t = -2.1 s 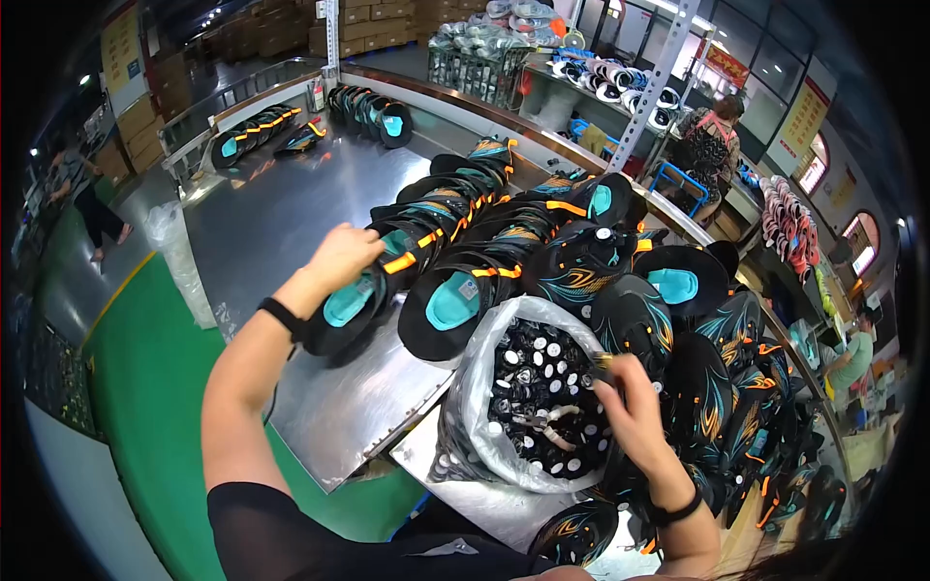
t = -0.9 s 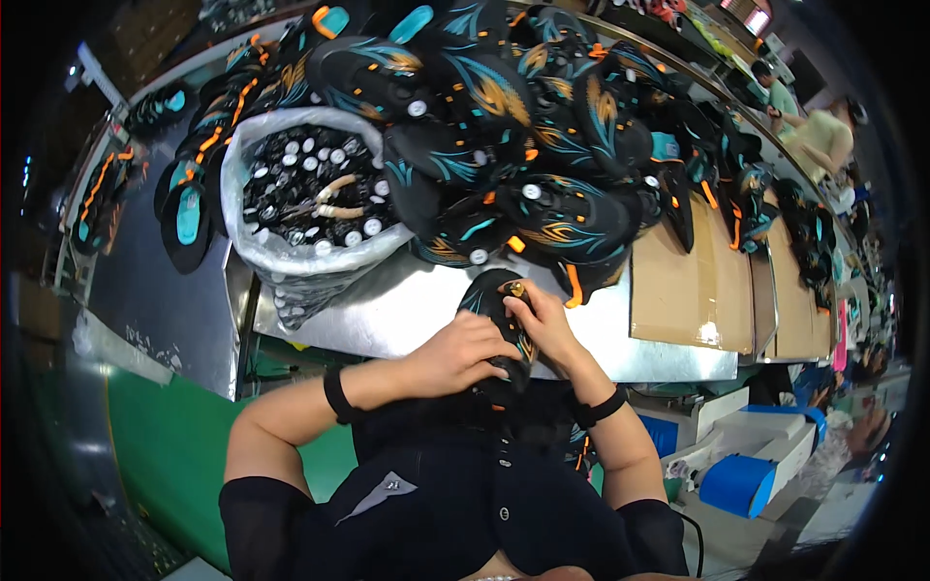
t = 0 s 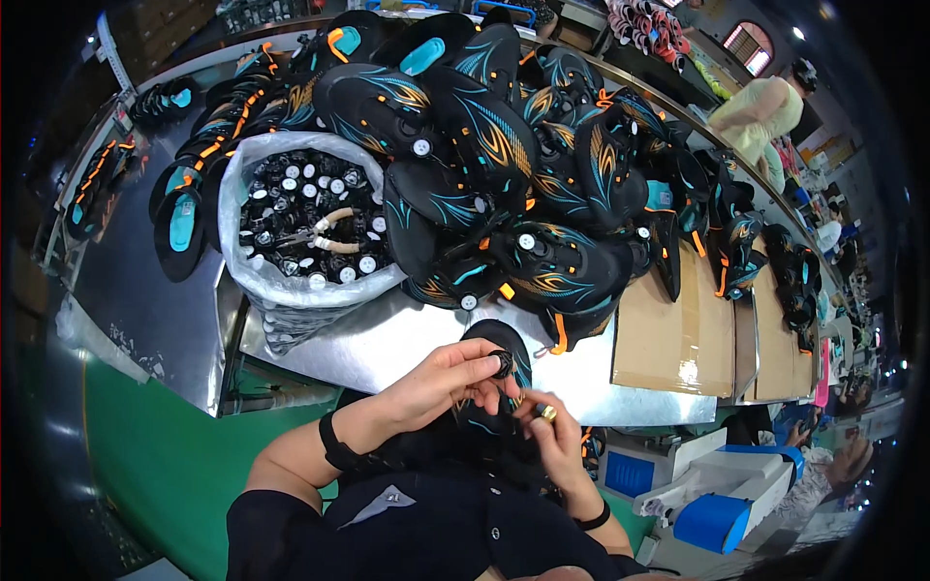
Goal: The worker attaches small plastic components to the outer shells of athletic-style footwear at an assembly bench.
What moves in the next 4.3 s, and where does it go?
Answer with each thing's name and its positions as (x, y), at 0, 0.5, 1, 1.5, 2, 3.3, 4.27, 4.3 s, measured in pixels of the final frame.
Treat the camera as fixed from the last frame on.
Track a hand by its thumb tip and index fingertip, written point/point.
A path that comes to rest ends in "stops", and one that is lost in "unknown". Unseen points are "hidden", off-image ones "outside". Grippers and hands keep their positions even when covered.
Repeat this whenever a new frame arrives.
small dark lighter with brass tip: (545, 414) (539, 374) (544, 393) (535, 396) (534, 393) (506, 402) (515, 433) (515, 433)
black shoe upper with teal and orange pattern: (491, 381) (485, 369) (488, 373) (488, 372) (489, 369) (509, 376) (495, 394) (495, 393)
left hand: (491, 359)/(510, 365) (505, 393)/(506, 376) (509, 405)/(514, 388) (512, 413)/(514, 395) (512, 405)/(512, 388) (503, 344)/(508, 344) (489, 382)/(496, 391) (488, 384)/(496, 394)
right hand: (532, 418)/(523, 393) (554, 354)/(520, 362) (559, 361)/(533, 373) (553, 368)/(532, 367) (553, 368)/(531, 367) (480, 395)/(478, 391) (505, 433)/(511, 415) (506, 432)/(513, 415)

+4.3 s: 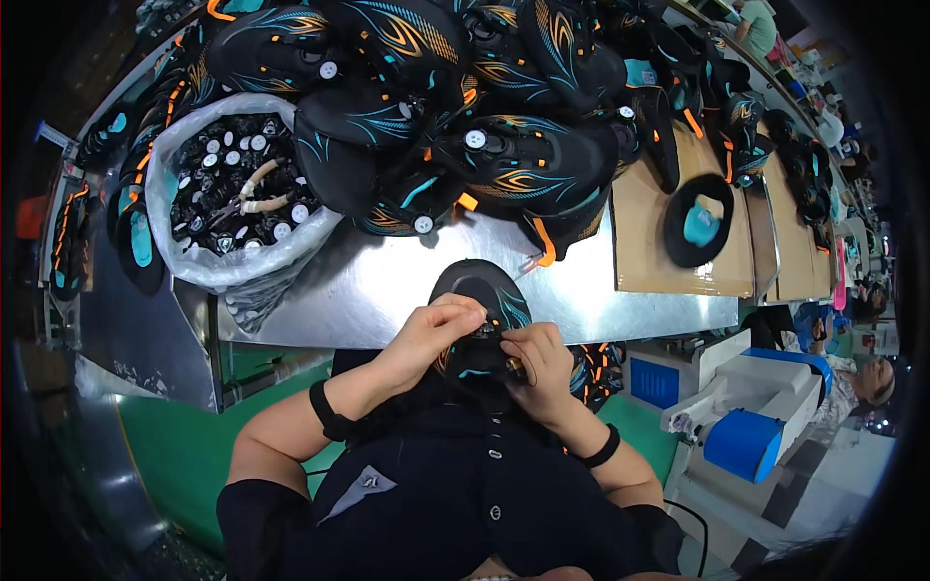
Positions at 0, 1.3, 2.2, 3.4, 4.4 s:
small dark lighter with brass tip: (514, 366) (745, 303) hidden hidden hidden
black shoe upper with teal and orange pattern: (481, 325) (417, 293) (179, 356) (139, 259) (139, 259)
black shoe upper with teal and orange pattern: (525, 161) (525, 161) (525, 161) (621, 168) (709, 169)
left hand: (473, 315)/(486, 324) (379, 284)/(405, 248) (142, 353)/(130, 326) (373, 38)/(321, 8) (597, 105)/(597, 44)
right hand: (506, 365)/(508, 347) (732, 292)/(757, 287) (732, 181)/(749, 159) (554, 212)/(545, 190) (742, 262)/(761, 262)

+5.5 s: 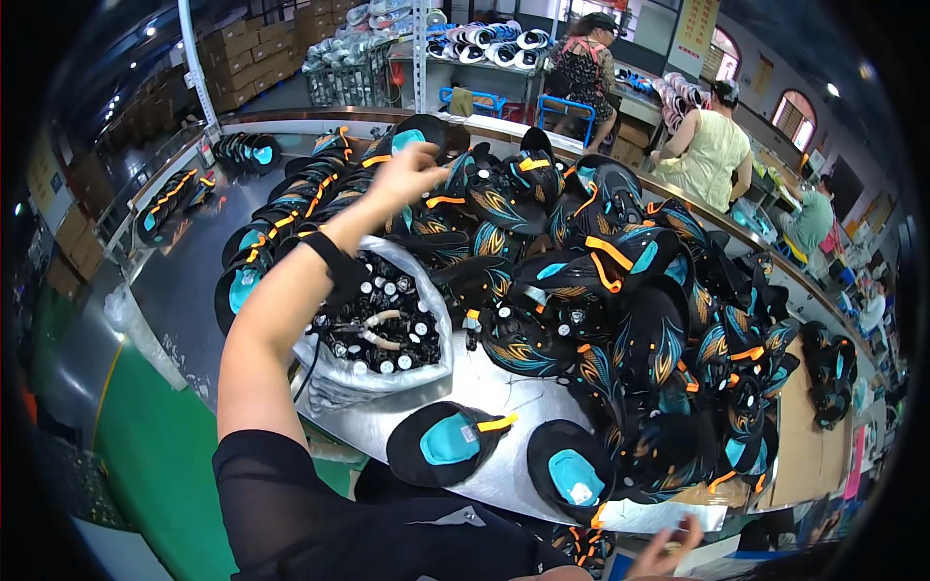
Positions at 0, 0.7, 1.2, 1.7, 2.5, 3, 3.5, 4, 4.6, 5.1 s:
small dark lighter with brass tip: hidden hidden (650, 438) (656, 452) (521, 433) (545, 438) (573, 443) (605, 448) (500, 487) (528, 482)
black shoe upper with teal and orange pattern: (440, 443) (440, 443) (440, 443) (440, 443) (408, 466) (407, 443) (437, 459) (461, 458) (458, 464) (453, 458)
black shoe upper with teal and orange pattern: (570, 468) (570, 468) (570, 468) (570, 468) (487, 406) (478, 402) (554, 387) (487, 427) stops
left hand: (448, 180)/(430, 151) (410, 192)/(399, 167) (541, 268)/(537, 236) (538, 216)/(509, 209) (370, 530)/(397, 501) (431, 513)/(435, 502) (427, 524)/(442, 516) (420, 489)/(425, 448) (465, 479)/(473, 447) (473, 469)/(485, 459)
right hand: (665, 524)/(691, 512) (624, 448)/(633, 437) (637, 428)/(662, 409) (647, 441)/(668, 418) (523, 431)/(517, 422) (529, 432)/(521, 418) (601, 407)/(594, 407) (567, 447)/(576, 425) (471, 489)/(481, 461) (513, 482)/(513, 458)

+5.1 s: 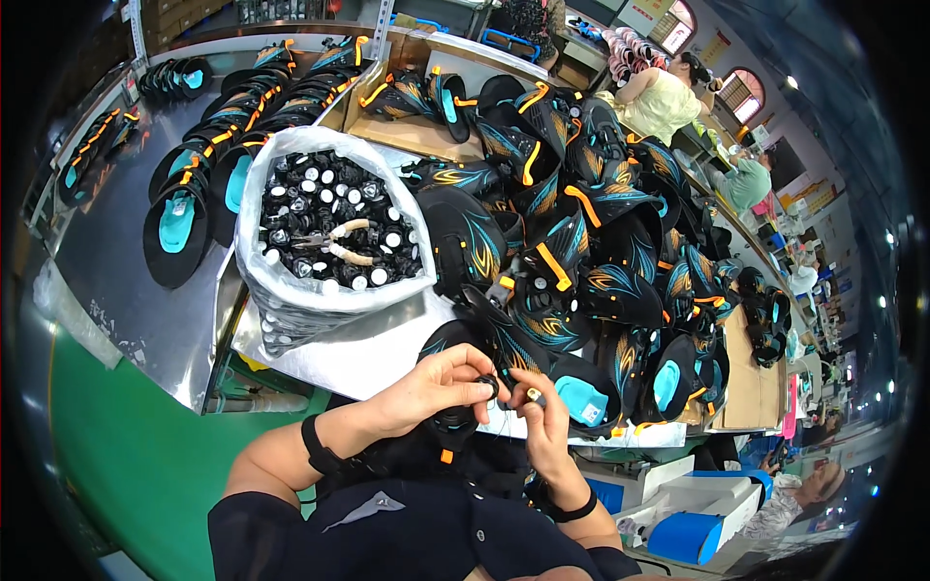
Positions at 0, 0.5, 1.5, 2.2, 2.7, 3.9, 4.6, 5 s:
small dark lighter with brass tip: (536, 398) (519, 379) (518, 384) (521, 408) (469, 404) (493, 426) hidden hidden
black shoe upper with teal and orange pattern: (455, 381) (450, 375) (450, 375) (451, 392) (444, 400) (451, 407) (452, 420) (440, 404)
left hand: (486, 388)/(493, 376) (478, 406)/(488, 399) (478, 404)/(488, 396) (464, 360)/(467, 355) (461, 358)/(461, 349) (445, 381)/(455, 393) (451, 441)/(455, 405) (376, 390)/(400, 355)
right hand: (520, 400)/(516, 374) (537, 352)/(517, 351) (534, 358)/(513, 355) (482, 409)/(475, 411) (439, 408)/(438, 399) (471, 431)/(477, 410) (472, 431)/(465, 401) (460, 407)/(459, 381)

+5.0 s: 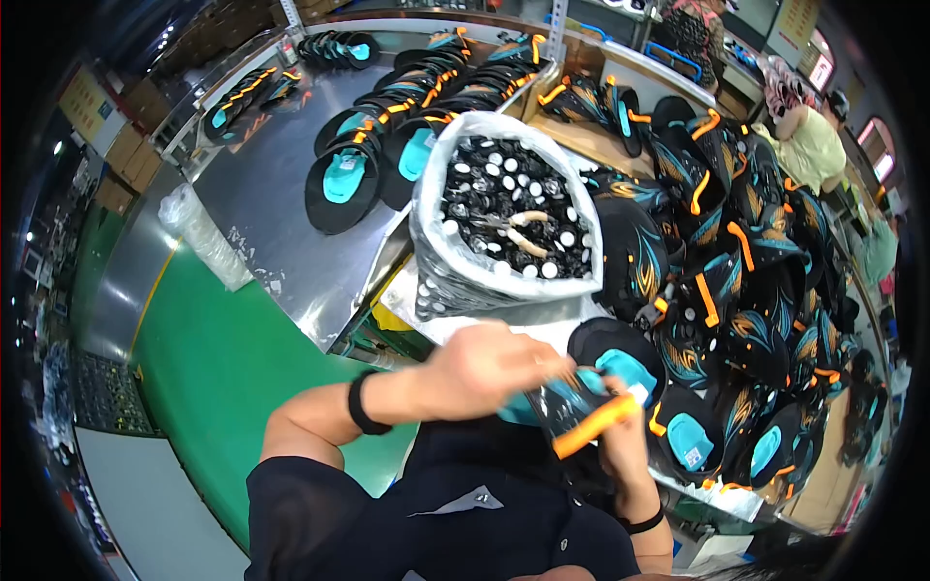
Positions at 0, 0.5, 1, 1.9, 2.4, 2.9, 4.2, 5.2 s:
small dark lighter with brass tip: hidden hidden hidden (594, 421) (610, 436) (629, 419) (636, 393) (625, 427)
black shoe upper with teal and orange pattern: (567, 407) (406, 168) (381, 206) stops
black shoe upper with teal and orange pattern: (618, 363) (605, 372) (573, 371) (579, 393) (586, 390) (583, 390) (579, 370) (587, 388)
left hand: (518, 377)/(553, 349) (398, 143)/(389, 130) (519, 410)/(534, 377) (552, 423)/(572, 388) (576, 429)/(595, 393) (591, 392)/(607, 386) (595, 406)/(600, 419) (597, 368)/(603, 375)
right hand: (584, 415)/(590, 389) (622, 420)/(622, 412) (619, 405)/(633, 385) (572, 421)/(581, 397) (585, 419)/(605, 403) (616, 424)/(623, 396) (653, 369)/(630, 365) (596, 421)/(592, 423)

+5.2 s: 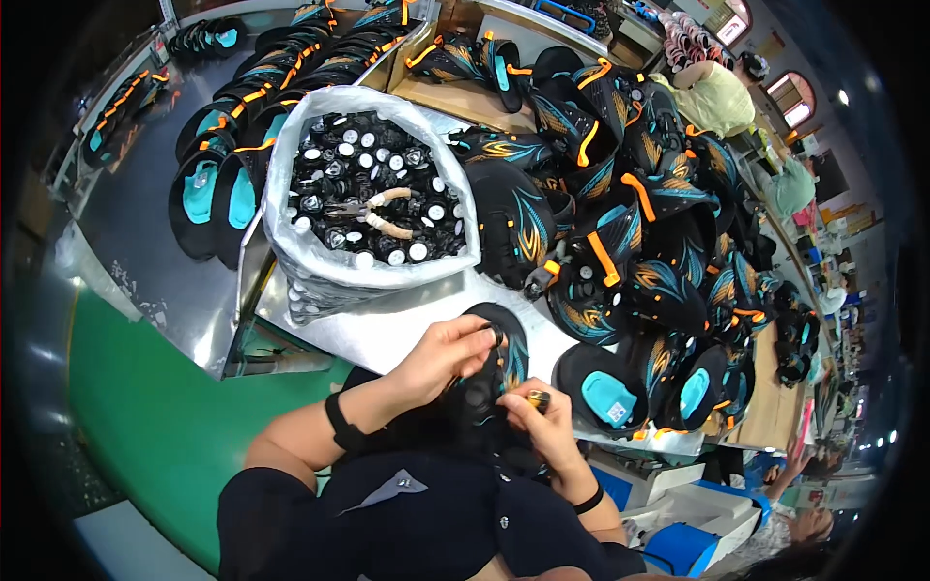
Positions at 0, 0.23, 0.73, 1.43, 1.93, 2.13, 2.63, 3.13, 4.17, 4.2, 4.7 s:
small dark lighter with brass tip: (538, 401) (574, 399) (521, 367) (520, 387) (519, 399) (526, 405) (527, 380) (536, 362) (550, 330) (552, 328) (543, 336)
black shoe upper with teal and orange pattern: (196, 203) (196, 203) (196, 203) (196, 203) (196, 203) (196, 203) (196, 203) (196, 203) (192, 192) (183, 193) (176, 177)
black shoe upper with teal and orange pattern: (238, 208) (238, 208) (238, 208) (238, 208) (238, 208) (238, 208) (238, 208) (204, 263) (211, 245) stops
black shoe upper with teal and orange pattern: (487, 370) (511, 368) (526, 350) (506, 357) (501, 354) (506, 359) (498, 354) (232, 172) stops
black shoe upper with teal and orange pattern: (511, 221) (511, 221) (511, 221) (511, 221) (511, 221) (511, 221) (511, 221) (511, 221) (495, 338) (493, 336) (484, 332)
left hand: (494, 347)/(503, 351) (491, 342)/(500, 341) (507, 323)/(513, 316) (498, 347)/(511, 343) (497, 349)/(505, 358) (504, 361)/(510, 368) (506, 389)/(503, 352) (191, 218)/(189, 195) (210, 136)/(219, 155) (211, 136)/(217, 147) (173, 158)/(173, 158)
right hand: (505, 400)/(502, 402) (548, 381)/(548, 372) (519, 346)/(525, 335) (525, 405)/(521, 375) (517, 405)/(513, 379) (522, 394)/(525, 380) (513, 375)/(512, 352) (550, 243)/(569, 210) (543, 326)/(544, 334) (543, 327)/(542, 335) (526, 336)/(533, 334)

